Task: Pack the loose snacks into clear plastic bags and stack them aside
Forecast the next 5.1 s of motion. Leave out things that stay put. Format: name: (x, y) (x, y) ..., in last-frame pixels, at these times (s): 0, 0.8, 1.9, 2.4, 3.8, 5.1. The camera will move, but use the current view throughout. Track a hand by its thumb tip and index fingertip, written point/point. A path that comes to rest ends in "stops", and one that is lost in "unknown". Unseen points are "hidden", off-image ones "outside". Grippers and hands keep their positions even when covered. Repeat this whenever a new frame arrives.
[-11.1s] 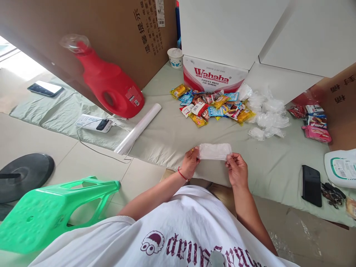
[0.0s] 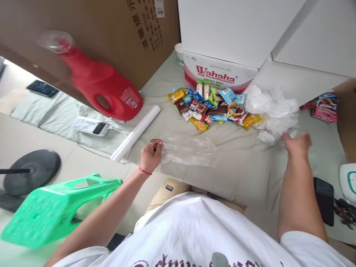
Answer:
clear plastic wrap sheet: (189, 151) (188, 159) (209, 154) (198, 162) (197, 173) (197, 173)
left hand: (161, 142)/(162, 143) (162, 154)/(164, 156) (186, 139)/(182, 147) (177, 142)/(174, 146) (186, 147)/(187, 135) (186, 147)/(186, 136)
right hand: (280, 129)/(291, 127) (212, 148)/(212, 146) (245, 158)/(240, 156) (216, 181)/(210, 178) (225, 113)/(222, 109) (197, 115)/(200, 109)

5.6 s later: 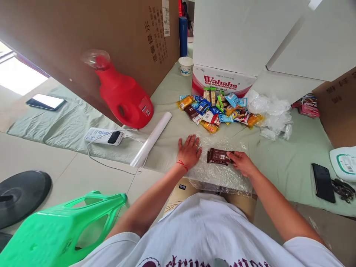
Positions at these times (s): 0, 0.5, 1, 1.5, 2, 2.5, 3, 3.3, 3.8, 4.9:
clear plastic wrap sheet: (220, 171) (220, 171) (220, 171) (220, 171) (220, 171) (220, 171) (221, 165) (219, 155) (226, 155) (218, 155)
brown chocolate snack packet: (191, 112) (191, 112) (191, 112) (191, 112) (219, 156) (219, 156) (219, 156) (219, 156) (222, 156) (214, 154)
left hand: (201, 148)/(199, 138) (201, 148)/(200, 138) (201, 148)/(200, 138) (201, 148)/(200, 138) (201, 148)/(200, 138) (195, 145)/(193, 133) (194, 177)/(197, 177) (194, 145)/(192, 145) (211, 159)/(219, 156) (202, 151)/(196, 149)
right hand: (227, 151)/(228, 158) (218, 165)/(216, 153) (218, 159)/(217, 149) (195, 113)/(195, 112) (227, 154)/(228, 151) (229, 168)/(229, 155) (245, 183)/(238, 181) (243, 154)/(239, 152) (220, 140)/(220, 134) (222, 161)/(209, 160)

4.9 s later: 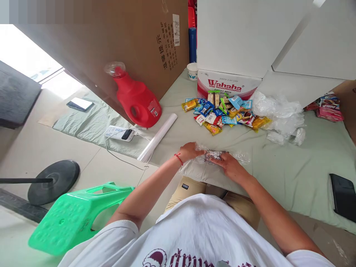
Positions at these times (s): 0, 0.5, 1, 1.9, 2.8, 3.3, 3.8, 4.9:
clear plastic wrap sheet: (218, 156) (224, 156) (222, 156) (226, 157) (258, 154) (295, 129) (325, 109) (337, 124)
brown chocolate snack packet: (215, 156) (218, 155) (220, 155) (225, 156) (256, 154) (294, 130) (325, 109) (337, 124)
clear plastic wrap sheet: (275, 138) (275, 138) (275, 138) (275, 138) (275, 138) (275, 138) (275, 138) (241, 162)
left hand: (203, 152)/(197, 149) (213, 153)/(214, 157) (217, 155)/(209, 149) (228, 175)/(229, 172) (230, 166)/(231, 157) (206, 154)/(208, 151) (206, 153)/(209, 151) (218, 156)/(216, 160)
right hand: (223, 163)/(209, 160) (220, 165)/(210, 163) (233, 159)/(235, 158) (227, 164)/(227, 163) (256, 159)/(253, 154) unknown

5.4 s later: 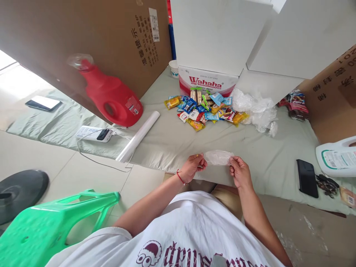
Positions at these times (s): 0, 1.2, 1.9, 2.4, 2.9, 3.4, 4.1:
clear plastic wrap sheet: (218, 157) (208, 162) (214, 161) (217, 159) (209, 158) (215, 156) (209, 161)
left hand: (205, 153)/(201, 164) (203, 151)/(201, 159) (207, 153)/(204, 154) (202, 157)/(197, 153) (200, 161)/(199, 154) (192, 153)/(188, 153) (187, 149)/(182, 150)
right hand: (229, 158)/(230, 160) (219, 161)/(217, 158) (225, 159)/(223, 158) (237, 161)/(235, 160) (221, 162)/(222, 155) (239, 158)/(238, 161) (232, 149)/(231, 150)

